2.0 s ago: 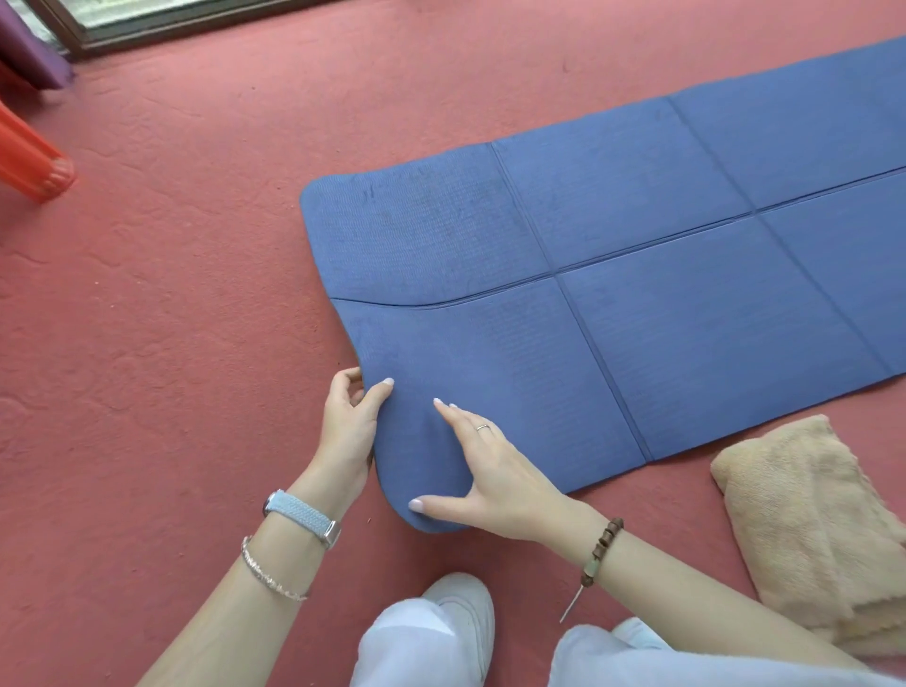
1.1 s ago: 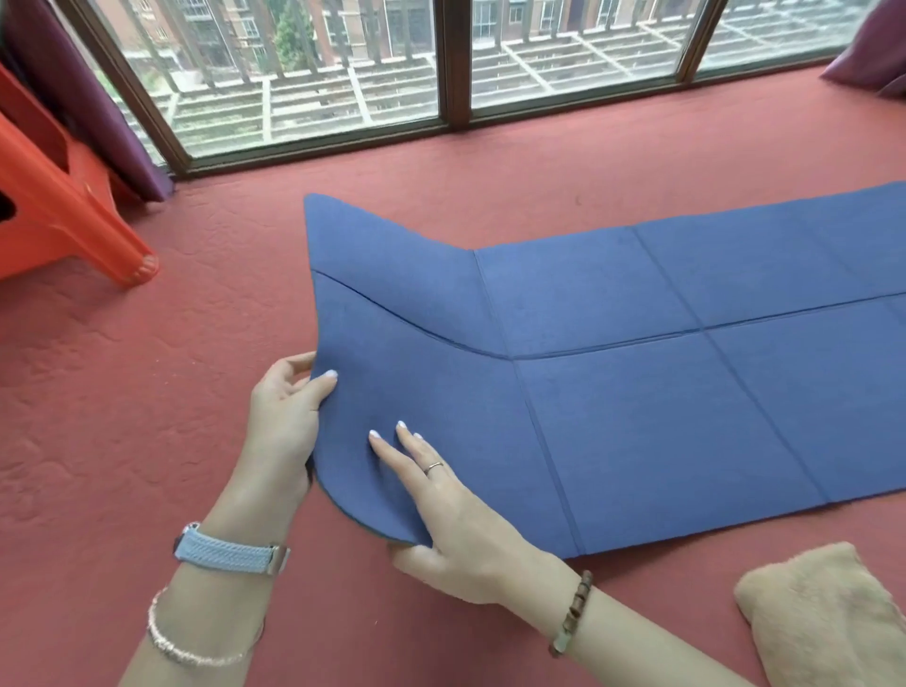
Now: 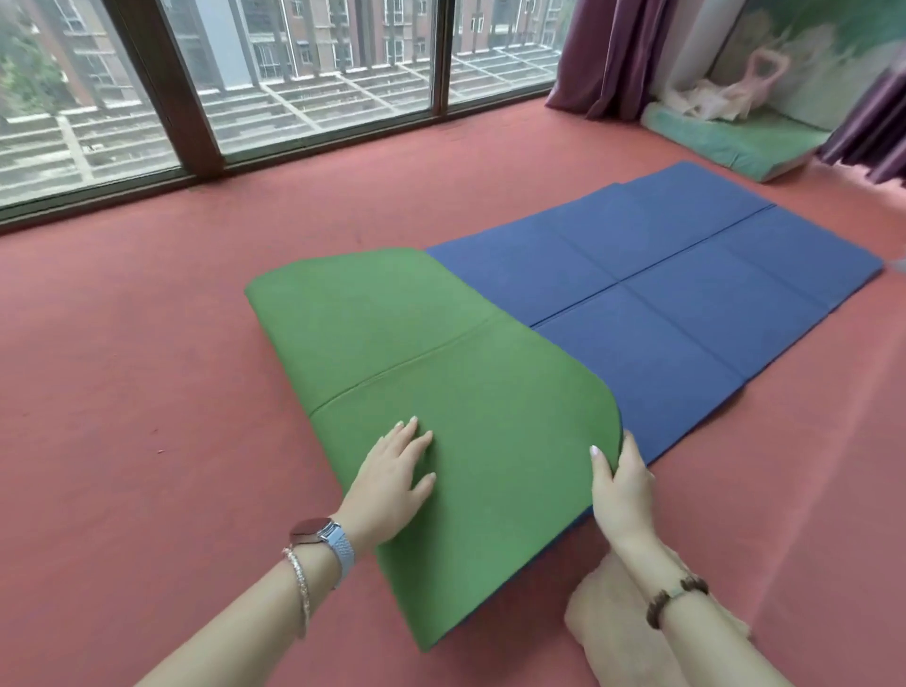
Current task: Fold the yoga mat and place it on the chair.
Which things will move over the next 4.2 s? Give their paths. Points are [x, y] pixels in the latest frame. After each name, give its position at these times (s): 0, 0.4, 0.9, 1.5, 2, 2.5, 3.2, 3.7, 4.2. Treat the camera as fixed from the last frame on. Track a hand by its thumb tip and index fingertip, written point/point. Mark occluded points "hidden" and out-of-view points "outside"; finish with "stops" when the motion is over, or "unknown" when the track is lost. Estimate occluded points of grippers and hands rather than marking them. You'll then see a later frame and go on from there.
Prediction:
blue and green yoga mat: [545, 326] [537, 334] [532, 339] [519, 350] [495, 362] [382, 393] [478, 348] [532, 322] [517, 341]
left hand: [433, 467]/[428, 423] [408, 492]/[410, 453] [381, 488]/[322, 482] [365, 480]/[321, 475] [292, 449]/[252, 433] [101, 438]/[64, 400] [393, 381]/[390, 328] [533, 391]/[534, 351] [491, 404]/[500, 392]
right hand: [593, 451]/[600, 432] [565, 492]/[582, 439] [515, 524]/[517, 473] [520, 555]/[475, 489] [410, 613]/[398, 503] [249, 681]/[222, 548] [410, 397]/[433, 350] [590, 363]/[591, 344] [586, 413]/[591, 385]

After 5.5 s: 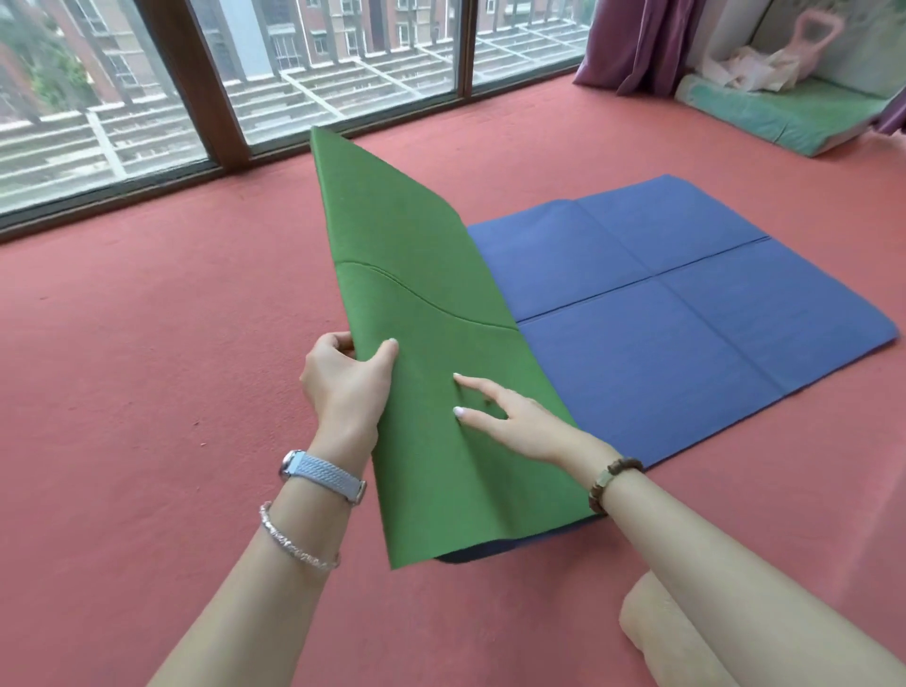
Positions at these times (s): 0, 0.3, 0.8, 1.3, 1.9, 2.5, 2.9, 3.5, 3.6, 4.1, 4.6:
blue and green yoga mat: [517, 333] [419, 341] [419, 345] [499, 350] [491, 342] [494, 342] [498, 350] [494, 348] [497, 344] [484, 338] [485, 343]
left hand: [393, 337]/[369, 339] [288, 297]/[267, 295] [383, 261]/[389, 257] [456, 382]/[447, 351] [395, 380]/[350, 402] [469, 474]/[398, 400] [462, 576]/[422, 447] [454, 551]/[398, 443] [452, 543]/[395, 439] [429, 533]/[377, 445] [417, 427]/[397, 448]
right hand: [454, 409]/[452, 373] [337, 406]/[335, 366] [416, 340]/[399, 346] [567, 373]/[578, 333] [567, 347]/[563, 301] [580, 373]/[585, 346] [487, 496]/[483, 434] [571, 408]/[606, 412] [577, 409]/[602, 401] [565, 365]/[573, 340] [574, 377]/[588, 344]

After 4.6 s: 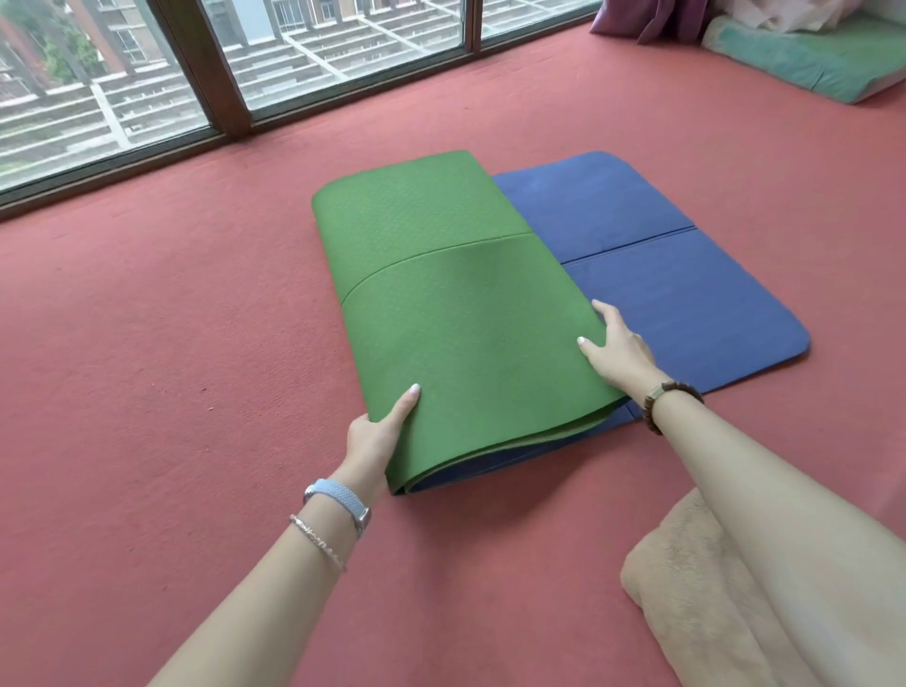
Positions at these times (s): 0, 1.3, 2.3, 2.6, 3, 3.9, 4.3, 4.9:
blue and green yoga mat: [488, 305] [466, 317] [538, 316] [536, 315] [538, 315] [521, 307] [509, 265] outside
left hand: [418, 388]/[400, 411] [504, 250]/[463, 232] [467, 381]/[431, 393] [475, 380]/[457, 408] [469, 364]/[444, 392] [407, 309]/[400, 248] [335, 234]/[358, 162] unknown
right hand: [582, 339]/[597, 305] [584, 210]/[536, 228] [658, 379]/[681, 365] [658, 376]/[668, 407] [660, 368]/[656, 404] [629, 349]/[662, 274] [659, 294]/[673, 225] outside

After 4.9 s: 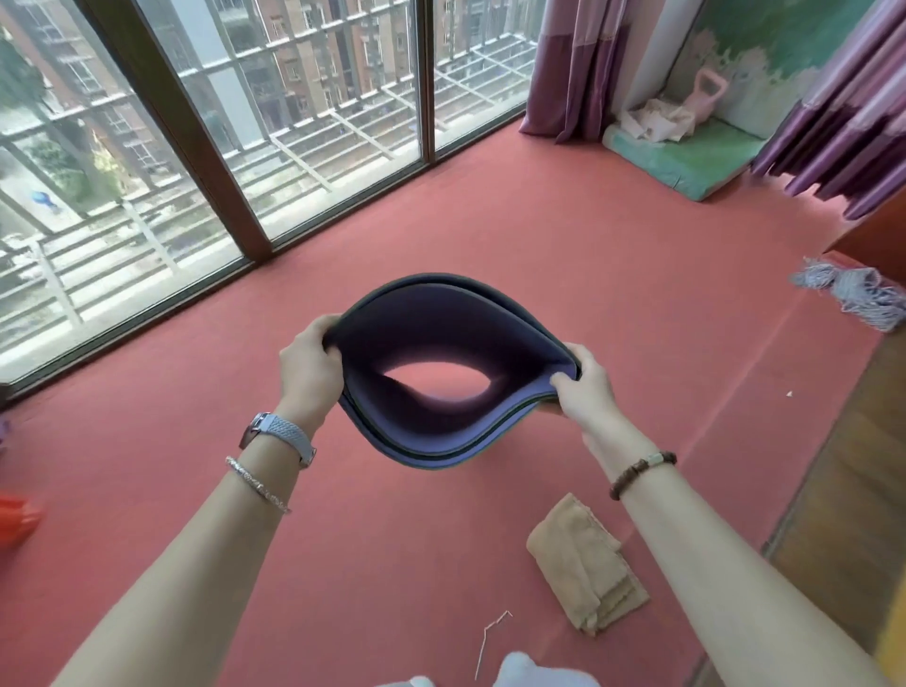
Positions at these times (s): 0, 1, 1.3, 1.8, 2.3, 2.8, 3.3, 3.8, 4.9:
blue and green yoga mat: [446, 368] [416, 366] [407, 328] [431, 177] [557, 56] outside outside outside outside
left hand: [317, 350]/[342, 316] [296, 368]/[301, 355] [281, 330]/[290, 316] [310, 150]/[328, 129] [448, 30]/[460, 24] outside outside outside outside
right hand: [559, 384]/[547, 351] [536, 364]/[511, 333] [539, 332]/[512, 304] [571, 205]/[554, 178] [676, 85]/[661, 65] [771, 18]/[760, 13] outside outside outside

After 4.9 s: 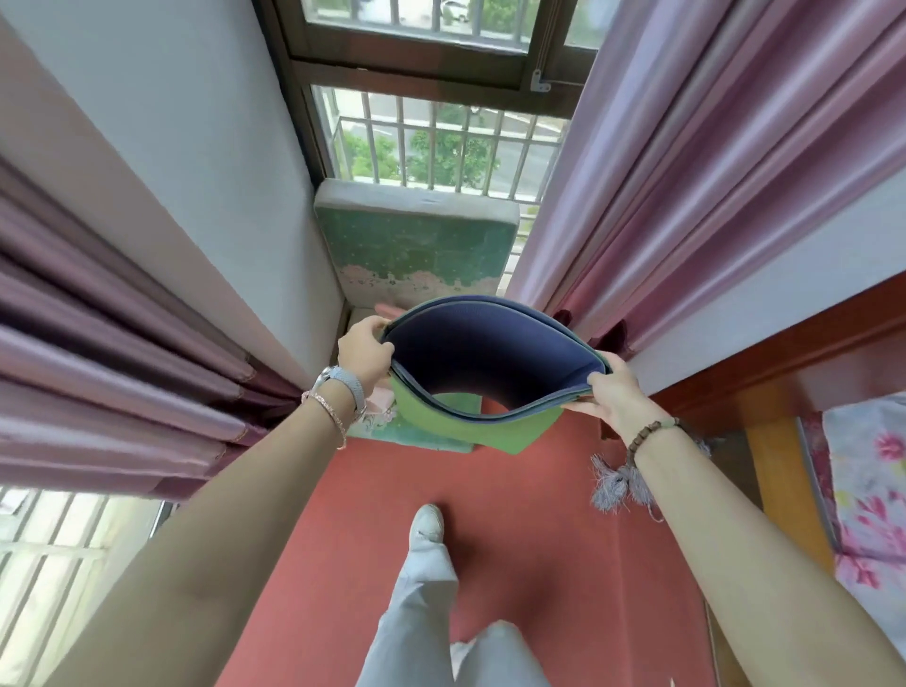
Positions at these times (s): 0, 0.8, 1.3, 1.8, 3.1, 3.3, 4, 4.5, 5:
blue and green yoga mat: [484, 373] [485, 305] [442, 298] [451, 285] [470, 281] [471, 283] [464, 282] [461, 290] [461, 290]
left hand: [383, 347]/[394, 327] [404, 306]/[413, 293] [378, 322]/[375, 313] [419, 329]/[402, 316] [436, 294]/[427, 287] [447, 297]/[429, 294] [417, 272]/[405, 284] [380, 262]/[384, 269] [316, 274]/[331, 274]
right hand: [592, 390]/[581, 357] [569, 290]/[556, 274] [517, 257]/[500, 251] [496, 226]/[478, 221] [498, 255]/[490, 225] [488, 249]/[489, 235] [490, 239]/[510, 236] [494, 212]/[506, 211] [463, 214]/[459, 217]

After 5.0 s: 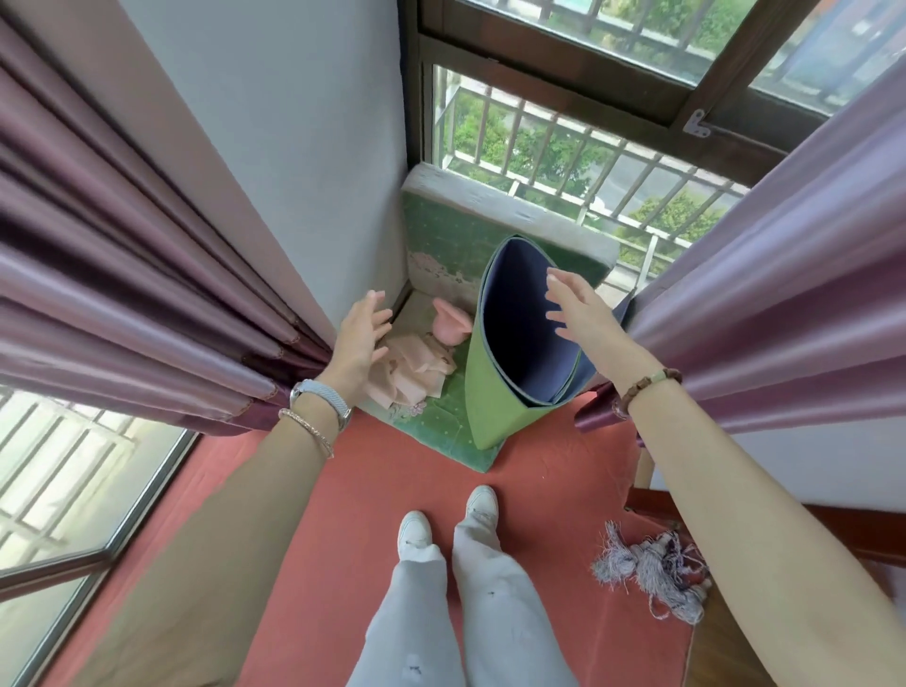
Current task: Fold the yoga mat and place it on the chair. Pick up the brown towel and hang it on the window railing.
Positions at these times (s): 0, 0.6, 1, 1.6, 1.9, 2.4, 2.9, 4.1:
left hand: [371, 297]/[388, 295] [40, 427]/[115, 395] outside outside outside unknown
right hand: [552, 277]/[546, 273] [333, 317]/[317, 311] [157, 404]/[131, 417] outside outside unknown

